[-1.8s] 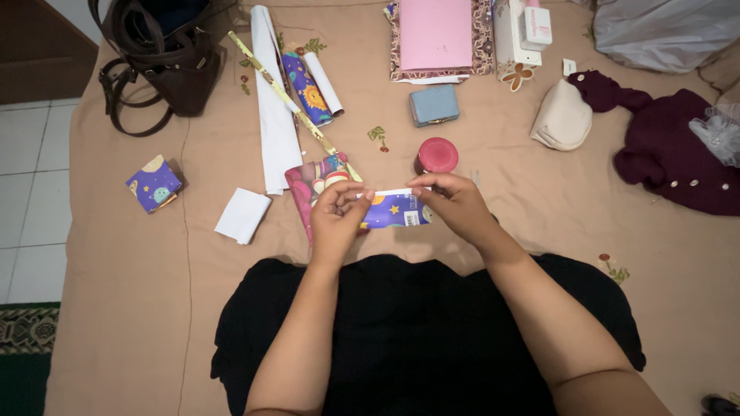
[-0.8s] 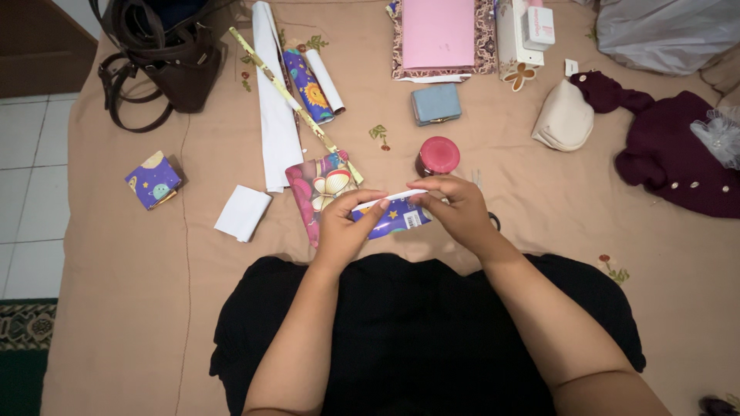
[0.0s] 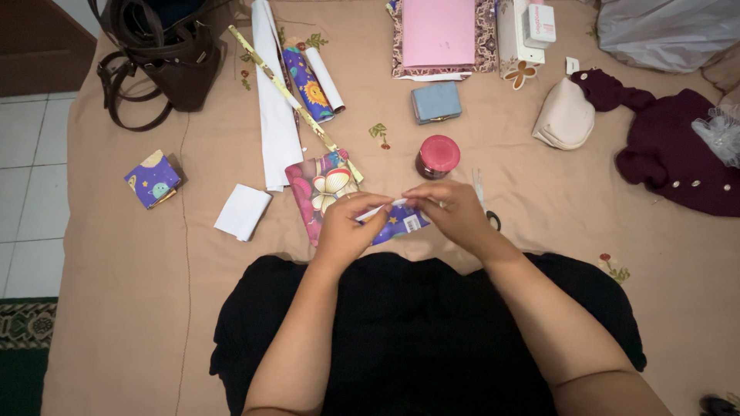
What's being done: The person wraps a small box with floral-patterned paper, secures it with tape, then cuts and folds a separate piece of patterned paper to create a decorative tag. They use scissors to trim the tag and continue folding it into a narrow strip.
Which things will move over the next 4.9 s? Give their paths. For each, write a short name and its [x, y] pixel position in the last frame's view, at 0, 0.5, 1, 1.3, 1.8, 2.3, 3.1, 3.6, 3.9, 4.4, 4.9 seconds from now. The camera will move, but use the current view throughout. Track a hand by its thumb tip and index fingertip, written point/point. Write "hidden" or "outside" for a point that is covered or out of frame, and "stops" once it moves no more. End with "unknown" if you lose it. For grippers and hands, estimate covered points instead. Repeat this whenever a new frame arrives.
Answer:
purple space-patterned paper piece: [393, 221] [393, 226] [397, 227] [394, 225] [401, 209] [399, 201] [397, 217] [399, 215] [402, 225] [392, 214] [393, 215]
left hand: [388, 211]/[391, 199] [390, 210]/[391, 206] [399, 210]/[395, 208] [390, 210]/[390, 208] [379, 200]/[378, 201] [375, 194]/[372, 184] [370, 193]/[384, 198] [382, 201]/[386, 195] [394, 219]/[398, 214] [388, 210]/[391, 196] [392, 211]/[391, 203]
right hand: [410, 203]/[406, 194] [405, 206]/[403, 201] [412, 205]/[410, 204] [439, 181]/[437, 176] [426, 189]/[424, 193] [426, 183]/[422, 183] [412, 204]/[407, 198] [420, 203]/[414, 194] [417, 206]/[409, 199] [412, 205]/[406, 191] [406, 205]/[402, 195]

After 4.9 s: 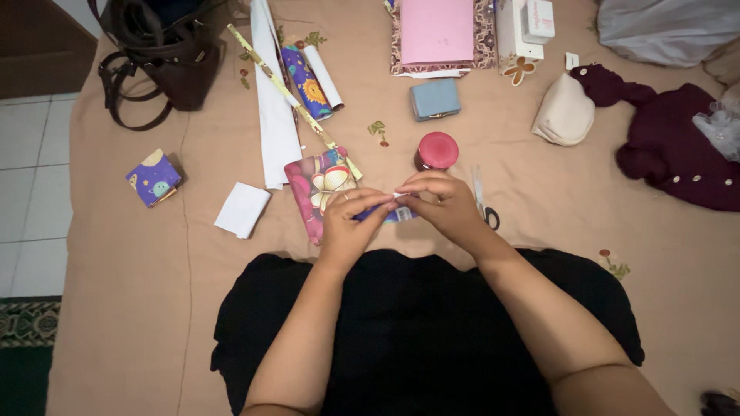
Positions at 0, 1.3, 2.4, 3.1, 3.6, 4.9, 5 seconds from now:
left hand: [390, 207]/[389, 199] [392, 205]/[390, 197] [382, 200]/[380, 189] [381, 200]/[376, 188] [388, 205]/[377, 185] [389, 208]/[387, 200] [390, 208]/[388, 201]

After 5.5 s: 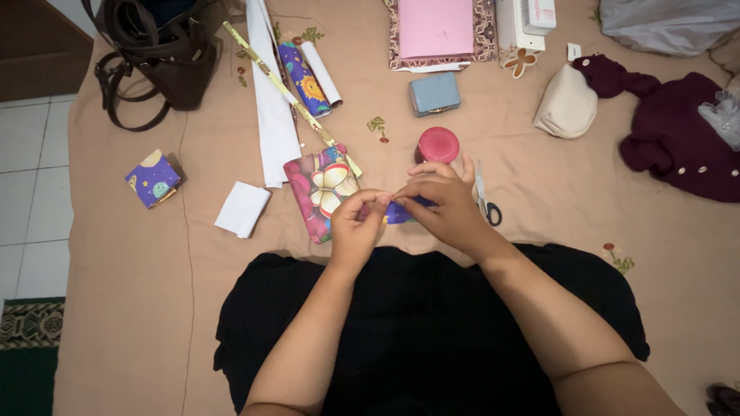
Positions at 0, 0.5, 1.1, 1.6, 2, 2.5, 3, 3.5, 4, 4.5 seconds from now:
purple space-patterned paper piece: [397, 210] [386, 199] [398, 207] [398, 207] [391, 206] [392, 214] [388, 215] [392, 211] stops
left hand: [388, 200]/[389, 198] [350, 184]/[356, 185] [390, 198]/[389, 193] [390, 199]/[391, 193] [378, 199]/[390, 194] [382, 210]/[388, 203] [376, 208]/[381, 206] [385, 209]/[377, 193] [382, 207]/[383, 204] [386, 208]/[388, 199]
right hand: [400, 205]/[400, 203] [422, 189]/[424, 187] [406, 202]/[401, 196] [403, 202]/[399, 196] [399, 204]/[393, 198] [405, 213]/[401, 208] [399, 217]/[400, 212] [400, 210]/[398, 200] stops

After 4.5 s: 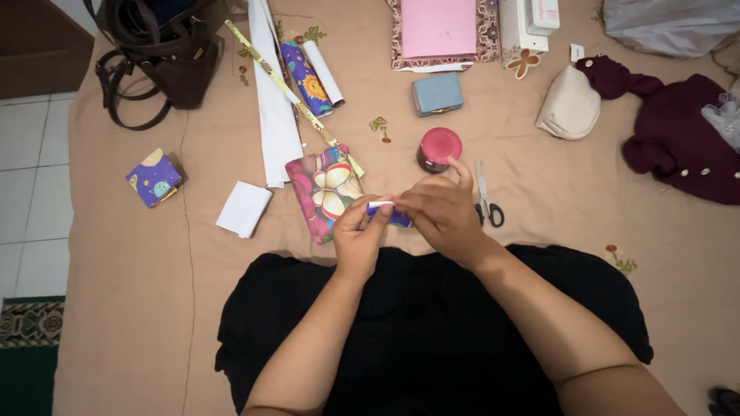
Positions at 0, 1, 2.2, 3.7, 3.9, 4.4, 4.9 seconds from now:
left hand: [387, 208]/[390, 199] [372, 199]/[382, 198] [365, 193]/[371, 192] [394, 207]/[388, 194] [396, 209]/[387, 190] [393, 210]/[374, 185] [391, 208]/[385, 202]

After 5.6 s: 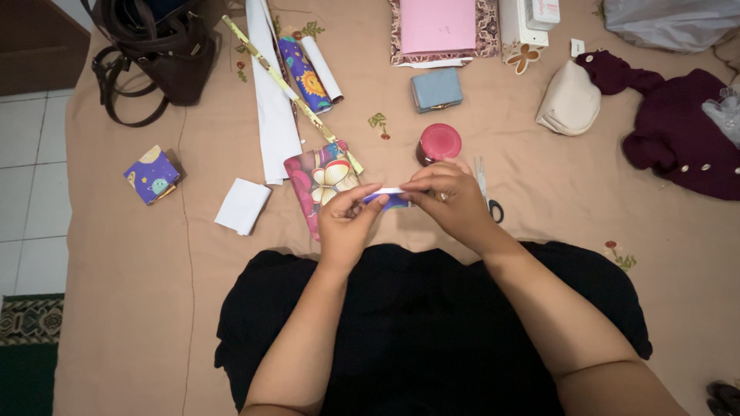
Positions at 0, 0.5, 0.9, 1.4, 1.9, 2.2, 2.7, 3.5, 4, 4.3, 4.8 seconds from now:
purple space-patterned paper piece: [391, 198] [392, 196] [391, 202] [396, 199] [395, 195] [399, 205] [403, 205] [399, 206] [403, 210] [401, 216] [400, 216]
left hand: [384, 200]/[378, 187] [383, 197]/[379, 188] [389, 203]/[387, 191] [383, 200]/[387, 187] [381, 196]/[385, 185] [392, 204]/[393, 194] [394, 209]/[397, 199] [394, 199]/[398, 186] [398, 201]/[404, 185] [398, 200]/[400, 190] [399, 203]/[400, 198]
right hand: [407, 197]/[404, 188] [407, 196]/[404, 192] [411, 201]/[406, 196] [411, 195]/[406, 189] [410, 189]/[407, 188] [407, 199]/[405, 197] [407, 202]/[403, 192] [411, 187]/[414, 169] [413, 184]/[414, 178] [406, 188]/[409, 180] [406, 191]/[406, 190]

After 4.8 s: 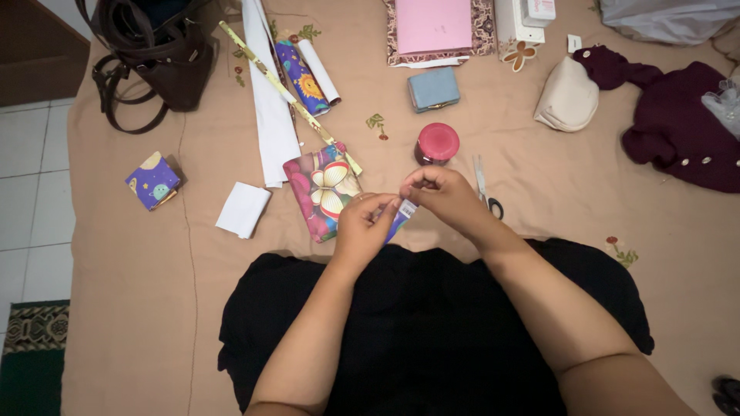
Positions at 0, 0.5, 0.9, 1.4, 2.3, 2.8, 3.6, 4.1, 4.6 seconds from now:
purple space-patterned paper piece: [400, 216] [404, 202] [403, 207] [406, 208] [398, 201] [393, 205] [385, 197] [391, 205] [381, 202]
left hand: [399, 203]/[399, 198] [392, 198]/[393, 195] [392, 204]/[390, 201] [397, 202]/[396, 195] [389, 199]/[390, 192] [382, 197]/[390, 192] [373, 197]/[373, 191] [388, 203]/[384, 199] [389, 198]/[386, 192]
right hand: [405, 191]/[406, 191] [424, 174]/[424, 175] [418, 191]/[419, 185] [412, 202]/[408, 196] [402, 199]/[399, 193] [400, 201]/[395, 194] [402, 199]/[396, 190] [401, 204]/[396, 202] [400, 203]/[395, 194]

